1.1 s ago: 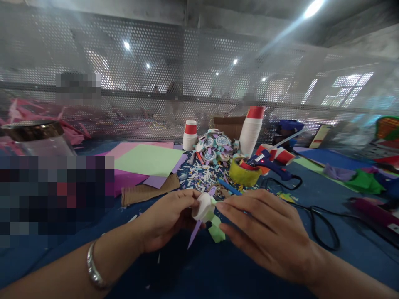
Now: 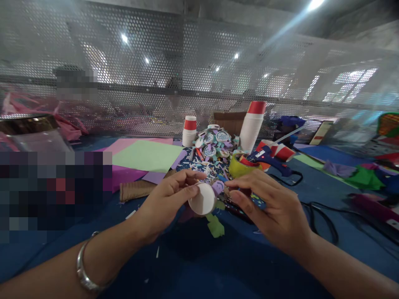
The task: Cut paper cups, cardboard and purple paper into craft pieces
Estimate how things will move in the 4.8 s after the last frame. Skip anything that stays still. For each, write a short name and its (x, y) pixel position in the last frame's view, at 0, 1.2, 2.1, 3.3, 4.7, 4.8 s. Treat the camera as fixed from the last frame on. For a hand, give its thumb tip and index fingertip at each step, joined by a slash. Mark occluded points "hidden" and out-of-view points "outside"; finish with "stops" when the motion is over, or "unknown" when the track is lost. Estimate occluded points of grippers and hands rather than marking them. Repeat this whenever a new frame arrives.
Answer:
white paper cup base craft with purple strip: (202, 199) (191, 180) (195, 179) (198, 184) stops
blue hot glue gun: (271, 159) (271, 159) (266, 157) (257, 153) stops
left hand: (201, 184)/(207, 178) (191, 177)/(186, 170) (193, 182)/(186, 171) (195, 184)/(190, 172) stops
right hand: (234, 192)/(226, 189) (226, 201)/(222, 202) (263, 169)/(269, 155) (260, 170)/(269, 153) (265, 168)/(266, 155) (265, 168)/(267, 154)

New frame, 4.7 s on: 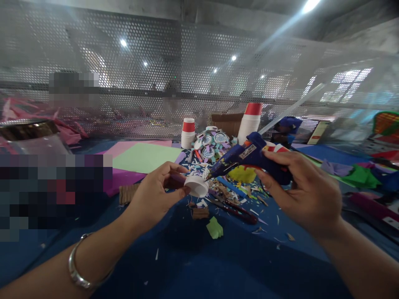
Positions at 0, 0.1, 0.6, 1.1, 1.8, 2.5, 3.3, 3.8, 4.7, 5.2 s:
white paper cup base craft with purple strip: (196, 186) (196, 185) (196, 184) (197, 190) (197, 192) (196, 191) (196, 179) (191, 174) (192, 178) (189, 194)
blue hot glue gun: (249, 155) (250, 155) (260, 148) (246, 158) (246, 159) (247, 159) (274, 146) (267, 165) stops
small green paper cutout: hidden hidden hidden hidden hidden hidden hidden hidden (215, 228) (223, 203)
left hand: (192, 187)/(187, 173) (192, 187)/(186, 173) (191, 186)/(186, 172) (188, 190)/(186, 166) (187, 190)/(187, 165) (186, 189)/(187, 168) (188, 179)/(181, 163) (185, 177)/(180, 168) (188, 178)/(183, 169) (189, 183)/(190, 172)
right hand: (261, 169)/(261, 156) (261, 169)/(262, 155) (264, 167)/(271, 151) (256, 174)/(260, 160) (257, 174)/(257, 160) (258, 174)/(258, 158) (277, 155)/(281, 145) (242, 176)/(240, 175) (217, 226)/(214, 230) (237, 211)/(228, 211)

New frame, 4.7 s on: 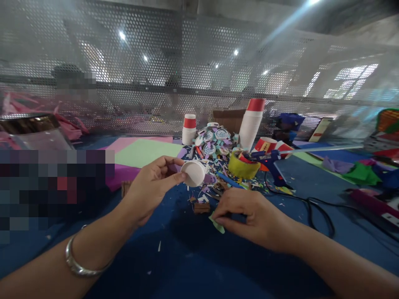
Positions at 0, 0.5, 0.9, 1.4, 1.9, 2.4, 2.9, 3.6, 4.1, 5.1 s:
white paper cup base craft with purple strip: (194, 173) (191, 188) (191, 214) (191, 229) (191, 232) (192, 231) (193, 200) (188, 204) (193, 231) (193, 236)
small green paper cutout: (216, 222) (225, 197) (211, 222) (204, 234) (206, 244) (208, 244) (210, 199) (201, 208) (207, 250) (209, 258)
small green paper cutout: hidden (219, 221) hidden hidden hidden hidden (216, 220) (217, 219) (213, 220) (209, 224)
left hand: (190, 173)/(185, 164) (190, 178)/(191, 168) (196, 202)/(205, 180) (194, 215)/(209, 188) (195, 218)/(211, 189) (195, 216)/(210, 188) (187, 187)/(193, 168) (189, 190)/(195, 168) (197, 217)/(212, 185) (196, 220)/(215, 192)
right hand: (219, 219)/(215, 223) (239, 205)/(230, 205) (234, 231)/(217, 231) (232, 250)/(210, 245) (223, 250)/(205, 245) (226, 243)/(211, 237) (221, 222)/(221, 225) (221, 219)/(218, 224) (233, 231)/(218, 227) (222, 244)/(207, 235)

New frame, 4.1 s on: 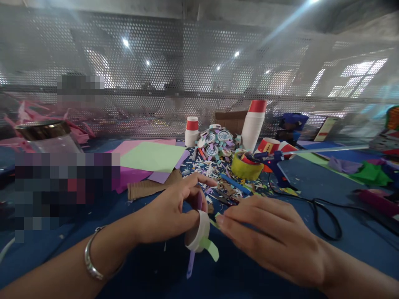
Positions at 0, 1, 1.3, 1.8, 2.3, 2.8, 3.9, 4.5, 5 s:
white paper cup base craft with purple strip: (198, 231) (197, 236) (198, 237) (198, 232) (210, 204) (204, 185) (220, 198) (205, 245) (205, 241)
small green paper cutout: (211, 249) (213, 257) (214, 258) (215, 251) (225, 193) (210, 167) hidden (221, 257) (222, 253)
small green paper cutout: (217, 220) (213, 224) (212, 224) (210, 222) (213, 184) (198, 167) hidden (220, 234) (220, 232)
left hand: (201, 218)/(215, 186) (200, 220)/(218, 193) (201, 219)/(219, 192) (202, 217)/(216, 186) (205, 203)/(207, 181) (205, 190)/(197, 183) (211, 194)/(206, 208) (209, 233)/(215, 196) (196, 225)/(209, 213)
right hand: (236, 230)/(222, 226) (226, 243)/(211, 234) (226, 250)/(210, 237) (229, 242)/(215, 234) (236, 195)/(224, 181) (236, 183)/(225, 173) (234, 183)/(238, 196) (214, 212)/(226, 226) (227, 201)/(228, 204)

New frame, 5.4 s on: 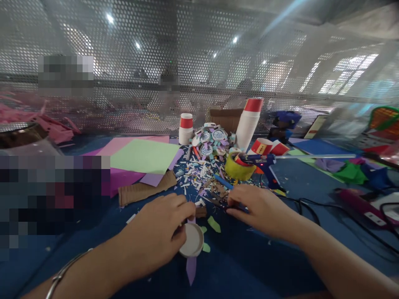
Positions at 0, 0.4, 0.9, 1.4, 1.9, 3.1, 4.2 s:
blue marker pen: (224, 183) (224, 183) (228, 185) (230, 178) (225, 192) (206, 232) (205, 240)
left hand: (181, 225)/(192, 226) (192, 253)/(201, 231) (191, 258)/(199, 227) (192, 261)/(197, 229) (186, 254)/(193, 235) (189, 255)/(194, 228) (188, 256)/(196, 226)
right hand: (230, 208)/(234, 209) (232, 206)/(234, 208) (237, 189)/(234, 187) (241, 179)/(239, 178) (235, 184)/(236, 187) (208, 238)/(204, 231) (205, 251)/(200, 243)

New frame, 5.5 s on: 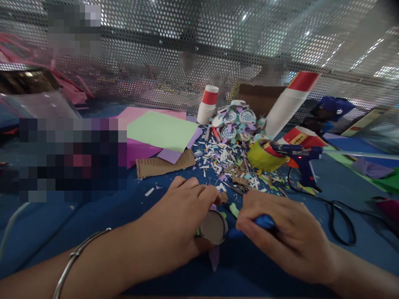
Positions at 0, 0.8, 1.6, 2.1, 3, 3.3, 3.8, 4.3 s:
blue marker pen: (257, 222) (238, 208) (246, 226) (252, 233) (252, 217) (247, 220) (246, 226) (249, 224)
left hand: (211, 241)/(216, 214) (216, 241)/(220, 211) (218, 240)/(223, 210) (221, 243)/(224, 210) (215, 242)/(221, 213) (214, 241)/(224, 211) (219, 242)/(223, 211) (212, 243)/(225, 212)
right hand: (242, 219)/(243, 233) (232, 206)/(230, 209) (241, 224)/(238, 228) (248, 229)/(248, 238) (249, 208)/(246, 215) (242, 214)/(240, 220) (242, 222)/(241, 230) (247, 218)/(245, 226)

